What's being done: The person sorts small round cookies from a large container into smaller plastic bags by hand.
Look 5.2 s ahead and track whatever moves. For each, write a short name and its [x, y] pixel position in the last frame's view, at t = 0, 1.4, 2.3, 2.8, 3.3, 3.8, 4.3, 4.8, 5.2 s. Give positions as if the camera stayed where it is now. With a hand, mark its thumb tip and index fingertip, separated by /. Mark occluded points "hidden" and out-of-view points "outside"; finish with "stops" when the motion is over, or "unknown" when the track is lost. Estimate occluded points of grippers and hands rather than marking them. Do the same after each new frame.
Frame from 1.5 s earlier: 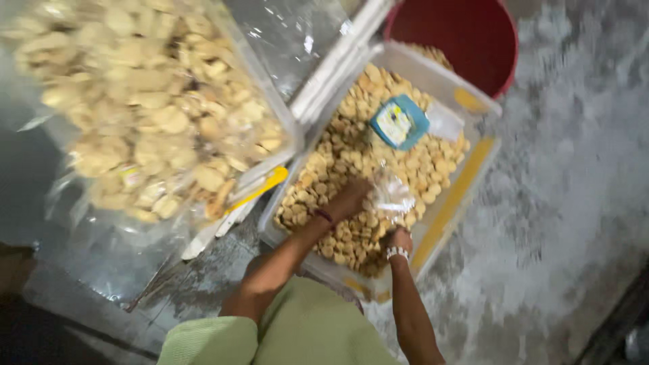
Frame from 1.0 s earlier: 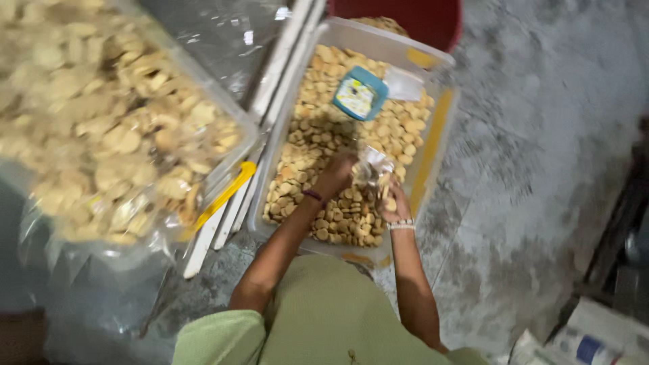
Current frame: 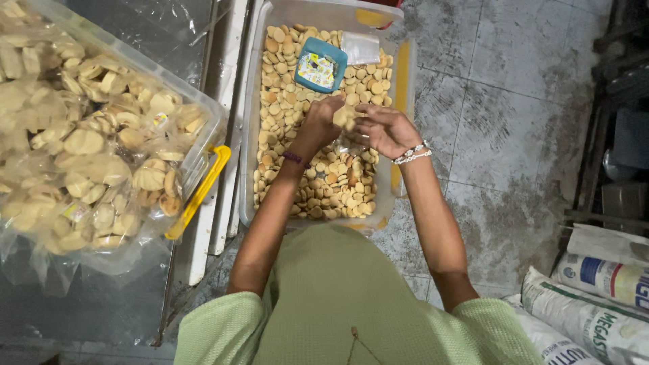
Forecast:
small clear plastic bag: [347, 126] [366, 95] [83, 56] [167, 110] [141, 140] [137, 151] [124, 148] [103, 178] [112, 176]
left hand: [341, 124]/[344, 102] [323, 77]/[336, 73] [37, 58]/[21, 30] [186, 176]/[160, 137] [112, 156]/[102, 131] [124, 178]/[113, 162] [138, 183]/[117, 171] [117, 204]/[71, 181] [124, 211]/[65, 188]
right hand: [369, 110]/[356, 106] [331, 128]/[323, 102] [128, 27]/[98, 24] [193, 126]/[182, 122] [165, 140]/[130, 105] [153, 133]/[131, 118] [166, 147]/[117, 110] [137, 163]/[78, 145] [160, 168]/[91, 134]

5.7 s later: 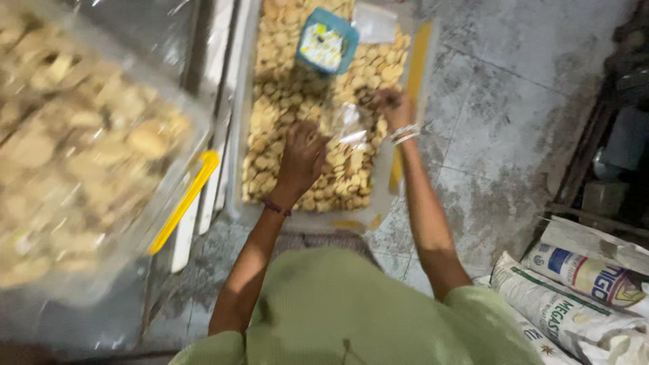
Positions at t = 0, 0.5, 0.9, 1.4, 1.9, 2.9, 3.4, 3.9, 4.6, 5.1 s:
small clear plastic bag: hidden [331, 135] [344, 126] [338, 150] [323, 136] [313, 152] [300, 165] [301, 170] [302, 177] [309, 183]
left hand: [323, 151]/[327, 139] [316, 170]/[316, 162] [336, 124]/[330, 111] [333, 136]/[333, 130] [296, 149]/[301, 141] [298, 150]/[306, 135] [285, 174]/[292, 158] [285, 175]/[294, 161] [286, 180]/[295, 169] [294, 185]/[303, 169]
right hand: [372, 95]/[373, 88] [345, 127]/[344, 117] [357, 143]/[349, 137] [342, 138]/[336, 136] [331, 115]/[328, 109] [328, 145]/[321, 144] [300, 196]/[307, 186] [296, 203]/[300, 194] [332, 180]/[320, 172] [328, 183]/[323, 176]

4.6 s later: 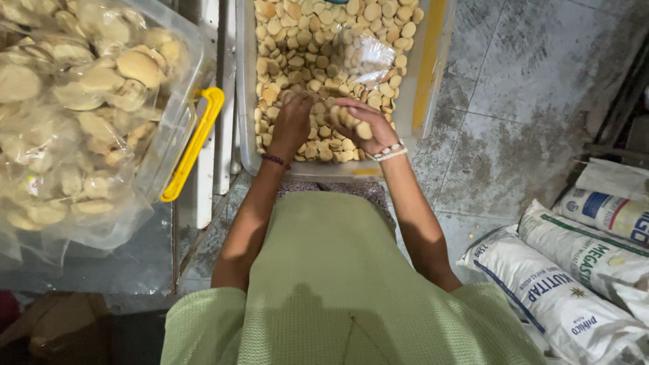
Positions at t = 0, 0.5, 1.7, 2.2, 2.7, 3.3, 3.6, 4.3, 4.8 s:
small clear plastic bag: [319, 109] [327, 115] [324, 120] [321, 121] [321, 119] [323, 115] [324, 119] [330, 123] [336, 123]
handful of round cookies: hidden hidden hidden [387, 128] [379, 135] hidden hidden [380, 143] [349, 130]
left hand: [302, 112]/[312, 100] [310, 118]/[320, 99] [310, 124]/[316, 106] [306, 125]/[313, 107] [306, 123]/[314, 105] [307, 123]/[314, 105] [309, 125]/[317, 107] [316, 124]/[325, 108] [335, 125]/[339, 109]
right hand: [352, 110]/[338, 103] [349, 119]/[343, 110] [363, 146]/[358, 128] [392, 127]/[386, 114] [387, 127]/[379, 122] [347, 137]/[342, 121] [344, 139]/[339, 126] [379, 134]/[369, 127] [358, 113]/[345, 114]

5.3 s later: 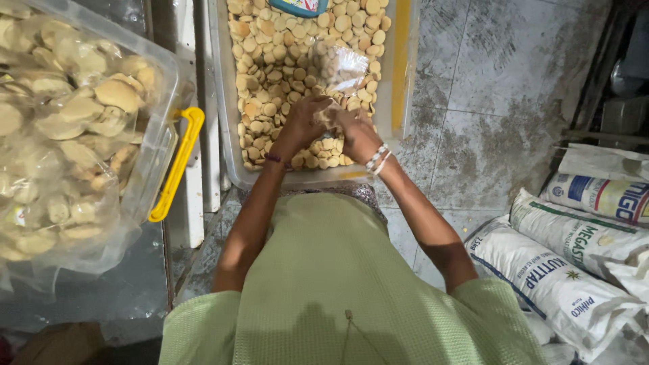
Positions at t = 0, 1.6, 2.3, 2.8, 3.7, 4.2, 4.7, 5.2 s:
small clear plastic bag: [328, 118] outside [14, 109] [3, 130] hidden hidden hidden hidden
small clear plastic bag: hidden hidden hidden hidden [342, 72] [326, 69] [325, 96] [325, 104]
right hand: [350, 136]/[332, 116] outside [107, 121]/outside [67, 136]/outside [347, 55]/[349, 44] [345, 65]/[339, 62] [321, 67]/[322, 64] [332, 88]/[332, 97]

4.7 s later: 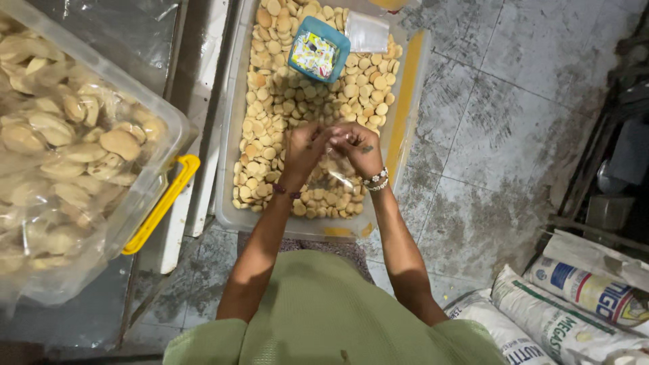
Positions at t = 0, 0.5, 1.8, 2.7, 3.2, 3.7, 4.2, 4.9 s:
small clear plastic bag: [335, 162] [334, 170] [301, 139] [309, 136] [283, 143] [284, 160] [290, 157] [299, 164]
left hand: [331, 133]/[329, 135] [322, 157]/[319, 157] [286, 138]/[292, 124] [295, 142]/[303, 125] [265, 155]/[274, 136] [269, 169]/[276, 151] [276, 161]/[283, 146] [281, 165]/[290, 151]
right hand: [333, 137]/[335, 135] [342, 159]/[340, 165] [312, 61]/[316, 61] [307, 142]/[307, 125] [291, 189]/[292, 174] [268, 215]/[274, 187] [273, 196]/[271, 186] [346, 174]/[321, 168]

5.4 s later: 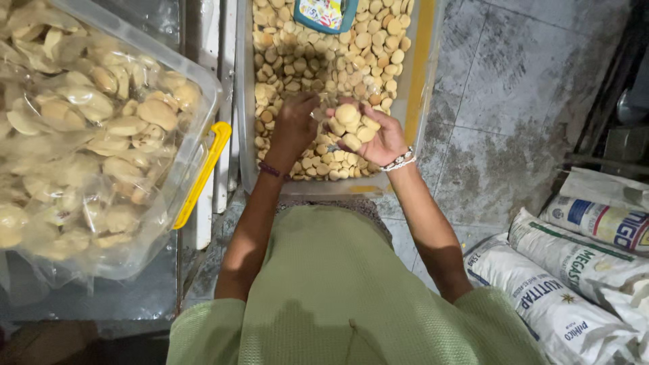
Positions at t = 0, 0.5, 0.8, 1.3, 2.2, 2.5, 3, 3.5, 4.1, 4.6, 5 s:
small clear plastic bag: [324, 112] [344, 104] [344, 104] [348, 102] [352, 98] [364, 118] [367, 139] [349, 143] [324, 127] stops
handful of round cookies: [353, 126] [368, 123] [380, 109] [371, 104] [353, 101] hidden hidden hidden hidden hidden hidden
left hand: [308, 118]/[317, 99] [329, 112]/[337, 88] [330, 112]/[340, 87] [338, 113]/[344, 85] [347, 113]/[349, 84] [351, 127]/[359, 100] [308, 151]/[304, 133] [335, 139]/[338, 135] [307, 123]/[312, 113] [308, 122]/[315, 112] [310, 118]/[319, 108]
right hand: [367, 105]/[339, 100] [371, 104]/[355, 91] [391, 85]/[370, 86] [379, 93]/[378, 84] [374, 102]/[363, 94] [377, 128]/[368, 113] [384, 146]/[379, 138] [368, 156]/[359, 154] [327, 151]/[328, 138] [312, 153]/[316, 137] [357, 128]/[342, 129]

